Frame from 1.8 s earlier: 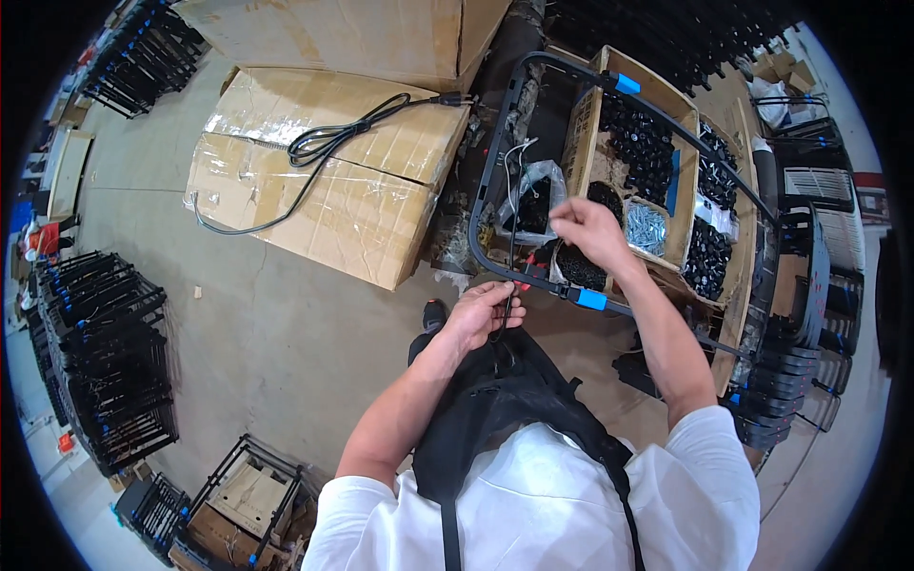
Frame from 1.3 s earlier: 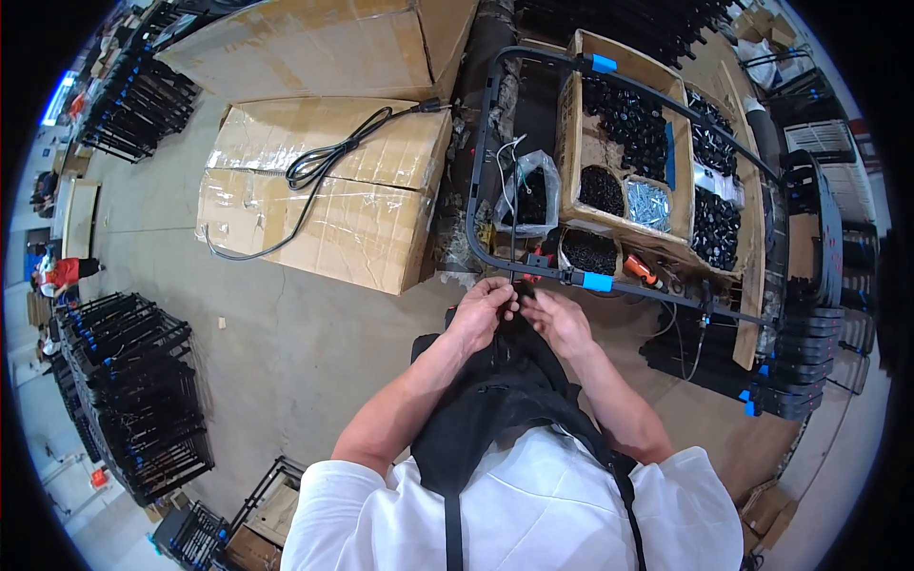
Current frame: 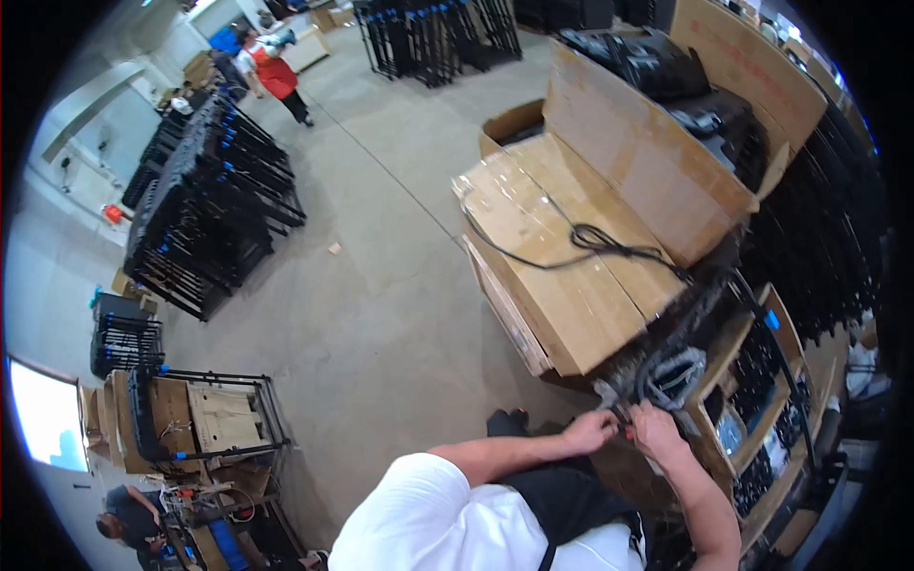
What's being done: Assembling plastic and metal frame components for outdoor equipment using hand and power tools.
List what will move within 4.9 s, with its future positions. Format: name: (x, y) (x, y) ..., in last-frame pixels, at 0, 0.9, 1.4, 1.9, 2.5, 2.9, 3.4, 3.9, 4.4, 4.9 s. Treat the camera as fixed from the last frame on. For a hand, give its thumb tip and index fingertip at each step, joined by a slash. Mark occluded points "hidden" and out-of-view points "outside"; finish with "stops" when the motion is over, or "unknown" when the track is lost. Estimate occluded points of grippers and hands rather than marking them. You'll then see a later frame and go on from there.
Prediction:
black power cord with white wire ends: (621, 423) (613, 414) (615, 412) (608, 420) (606, 424) (611, 419) (615, 410) (636, 403) (640, 398) (621, 414)
red-handled pliers: hidden hidden hidden (630, 418) (608, 462) (604, 441) (601, 446) (610, 446) (612, 435) (606, 444)
left hand: (613, 427)/(613, 426) (608, 420)/(607, 424) (608, 420)/(607, 424) (606, 423)/(604, 426) (614, 417)/(613, 420) (616, 413)/(614, 416) (614, 408)/(613, 408) (637, 399)/(624, 403) (655, 394)/(644, 385) (658, 393)/(646, 385)
right hand: (633, 426)/(633, 414) (626, 418)/(626, 418) (625, 420)/(624, 415) (618, 426)/(641, 424) (595, 464)/(593, 465) (595, 462)/(619, 447) (588, 468)/(628, 438) (592, 463)/(634, 438) (600, 439)/(629, 426) (591, 452)/(620, 432)

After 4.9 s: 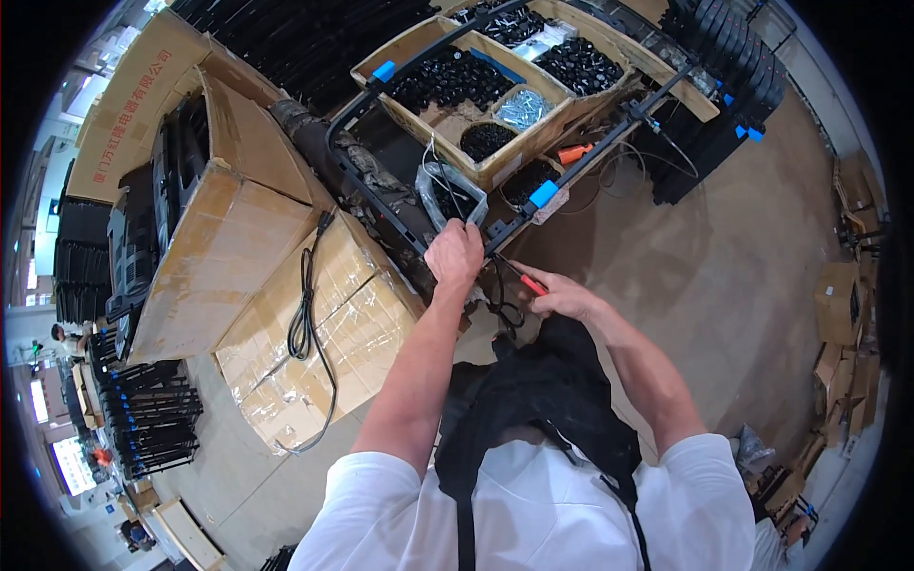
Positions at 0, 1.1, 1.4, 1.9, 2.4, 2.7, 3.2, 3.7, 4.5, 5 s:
red-handled pliers: (530, 281) (507, 241) stops
black vented plastic cover: hidden (162, 190) (150, 181) (259, 107) (414, 164) (398, 189) (379, 178) stops
orange pneumatic screwdriver: (574, 153) (574, 153) (574, 153) (574, 153) (574, 153) (574, 153) (574, 153) (574, 153) (584, 143) (649, 176)
left hand: (470, 222)/(462, 234) (175, 223)/(157, 243) (141, 239)/(140, 236) (170, 183)/(168, 151) (360, 224)/(334, 214) (428, 246)/(403, 244) (479, 178)/(477, 171) (532, 218)/(536, 190) (538, 195)/(538, 206) (541, 167)/(548, 171)
right hand: (538, 302)/(517, 262) (519, 256)/(523, 256) (554, 245)/(549, 243) outside (439, 152)/(437, 153) (417, 186)/(422, 176) (572, 84)/(563, 85) (604, 198)/(601, 208) (575, 150)/(574, 153) (634, 182)/(635, 166)

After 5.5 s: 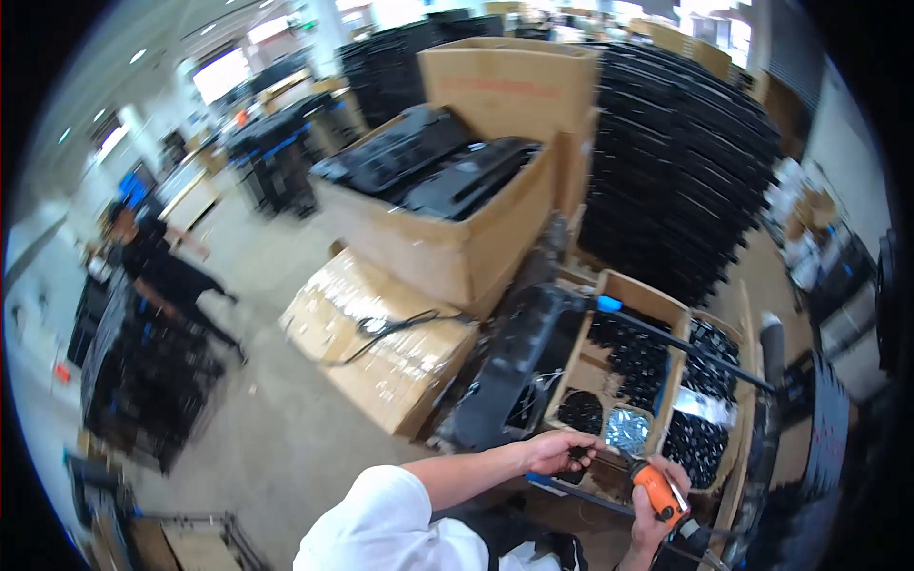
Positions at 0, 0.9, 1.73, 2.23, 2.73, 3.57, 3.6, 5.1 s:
orange pneumatic screwdriver: (658, 492) (560, 396) (515, 327) (502, 320) (505, 325) (535, 358) (538, 370) (524, 475)
handful of small black screws: (578, 454) (529, 408) (491, 427) hidden hidden hidden hidden (501, 500)
left hand: (593, 441)/(604, 447) (523, 382)/(538, 386) (494, 409)/(506, 416) (501, 412)/(512, 419) (500, 414)/(512, 419) (503, 428)/(519, 429) (505, 434)/(520, 434) (505, 478)/(517, 489)
right hand: (641, 494)/(669, 466) (550, 406)/(566, 377) (508, 345)/(518, 323) (499, 340)/(505, 320) (502, 344)/(506, 329) (530, 373)/(539, 349) (535, 386)/(545, 361) (517, 480)/(528, 458)

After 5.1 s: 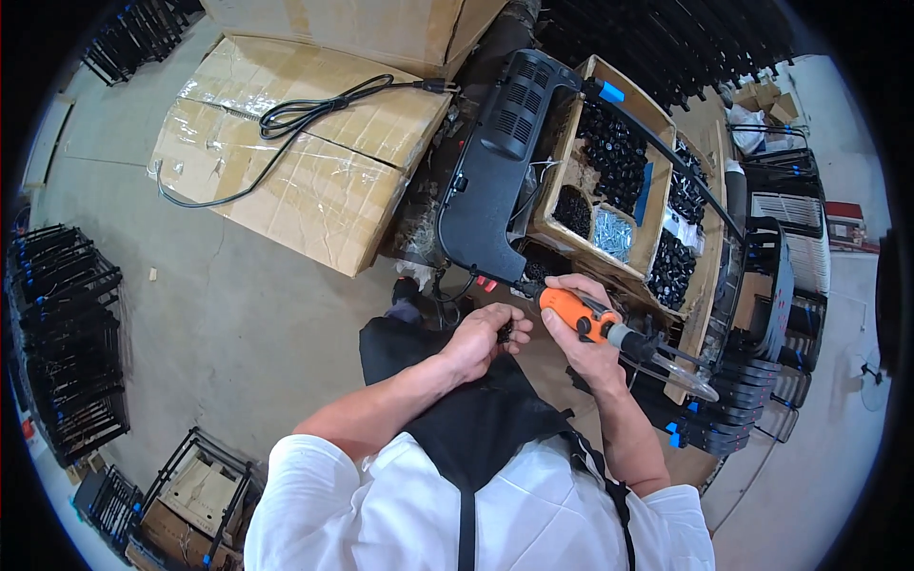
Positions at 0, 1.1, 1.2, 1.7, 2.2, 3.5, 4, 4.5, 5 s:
orange pneumatic screwdriver: (577, 314) (558, 327) (562, 331) (573, 358) (545, 307) (555, 273) (527, 220) (504, 220) (550, 197)
handful of small black screws: (506, 331) hidden hidden (488, 326) (476, 326) (465, 274) (464, 260) stops
left hand: (505, 301)/(521, 314) (460, 274)/(476, 275) (460, 273)/(474, 273) (492, 293)/(508, 299) (481, 300)/(496, 308) (460, 240)/(474, 248) (453, 230)/(474, 240) (467, 258)/(488, 260) (458, 223)/(473, 234)
right hand: (549, 314)/(560, 284) (533, 341)/(547, 305) (536, 342)/(550, 307) (543, 356)/(555, 320) (515, 311)/(528, 272) (519, 286)/(527, 239) (496, 231)/(502, 190) (473, 229)/(474, 200) (513, 214)/(522, 172)

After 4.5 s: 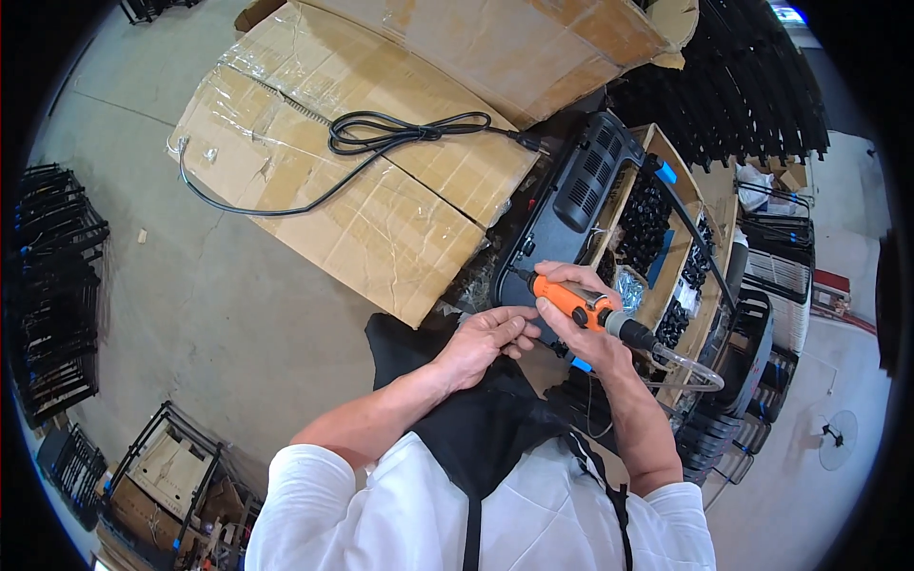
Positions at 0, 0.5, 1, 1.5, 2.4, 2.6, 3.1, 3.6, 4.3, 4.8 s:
orange pneumatic screwdriver: (574, 303) (630, 296) (727, 253) (725, 182) (700, 153) (698, 153) (716, 162) (699, 141) (677, 122) (703, 148)
handful of small black screws: (513, 315) (512, 315) (618, 241) (648, 198) (628, 193) (628, 191) (627, 173) (630, 168) (616, 167) (606, 166)
left hand: (520, 316)/(535, 319) (517, 281)/(528, 294) (618, 207)/(627, 216) (639, 170)/(652, 183) (629, 168)/(635, 177) (626, 162)/(633, 173) (620, 145)/(630, 150) (619, 147)/(632, 153) (626, 170)/(632, 176) (594, 137)/(607, 146)
right hand: (543, 302)/(551, 276) (590, 307)/(606, 269) (688, 263)/(705, 232) (705, 178)/(712, 159) (677, 158)/(679, 143) (675, 155)/(676, 142) (695, 163)/(699, 139) (681, 137)/(683, 116) (655, 126)/(657, 112) (684, 145)/(684, 121)

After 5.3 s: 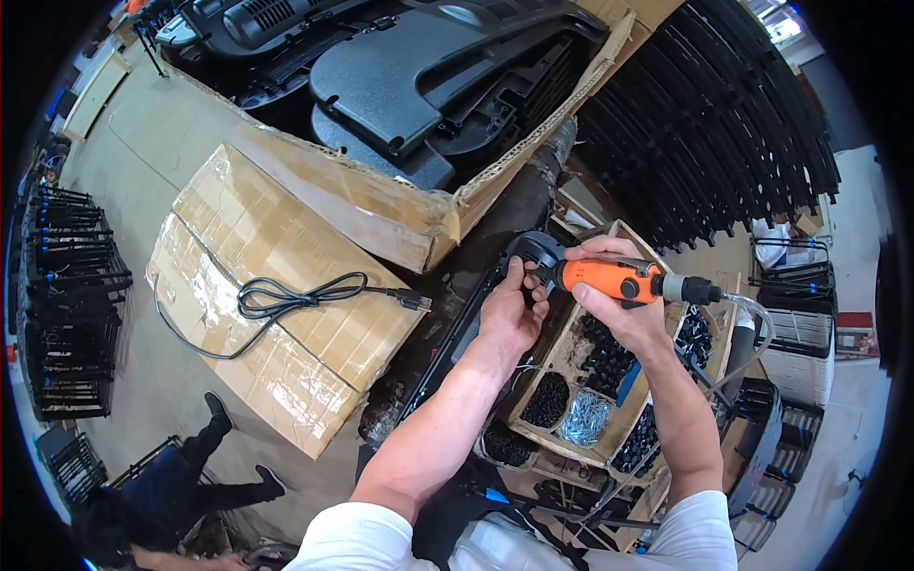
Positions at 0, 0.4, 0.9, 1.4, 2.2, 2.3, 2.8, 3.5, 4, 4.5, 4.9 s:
black metal tube frame with blue clips: (571, 395) (571, 395) (571, 395) (571, 395) (593, 425) (590, 423) (575, 419) (571, 373) (597, 520) (223, 509) (253, 423)
black power cord with white wire ends: hidden hidden hidden hidden hidden hidden hidden (411, 461) (223, 435) (68, 363) (157, 250)
black vented plastic cover: (464, 328) (464, 328) (464, 328) (464, 328) (464, 328) (464, 328) (464, 328) (469, 332) (356, 439) hidden (279, 361)
orange pneumatic screwdriver: (614, 278) (572, 246) (559, 246) (646, 307) outside (564, 538) (545, 473) (545, 473) (545, 473) (545, 473) hidden
handful of small black screws: (530, 295) (539, 336) (504, 419) (492, 437) hidden hidden hidden hidden hidden hidden hidden
left hand: (515, 259)/(536, 266) (529, 310)/(547, 310) (502, 394)/(518, 395) (500, 416)/(513, 420) (526, 494)/(503, 475) (523, 491)/(496, 472) (515, 488)/(497, 474) (505, 456)/(508, 461) (439, 562)/(441, 533) (88, 471)/(94, 444) (159, 349)/(161, 340)
right hand: (581, 290)/(590, 246) (543, 259)/(549, 228) (530, 257)/(535, 234) (605, 323)/(626, 278) (583, 569)/(590, 563) (566, 527)/(563, 522) (512, 504)/(510, 510) (647, 279)/(648, 293) unknown

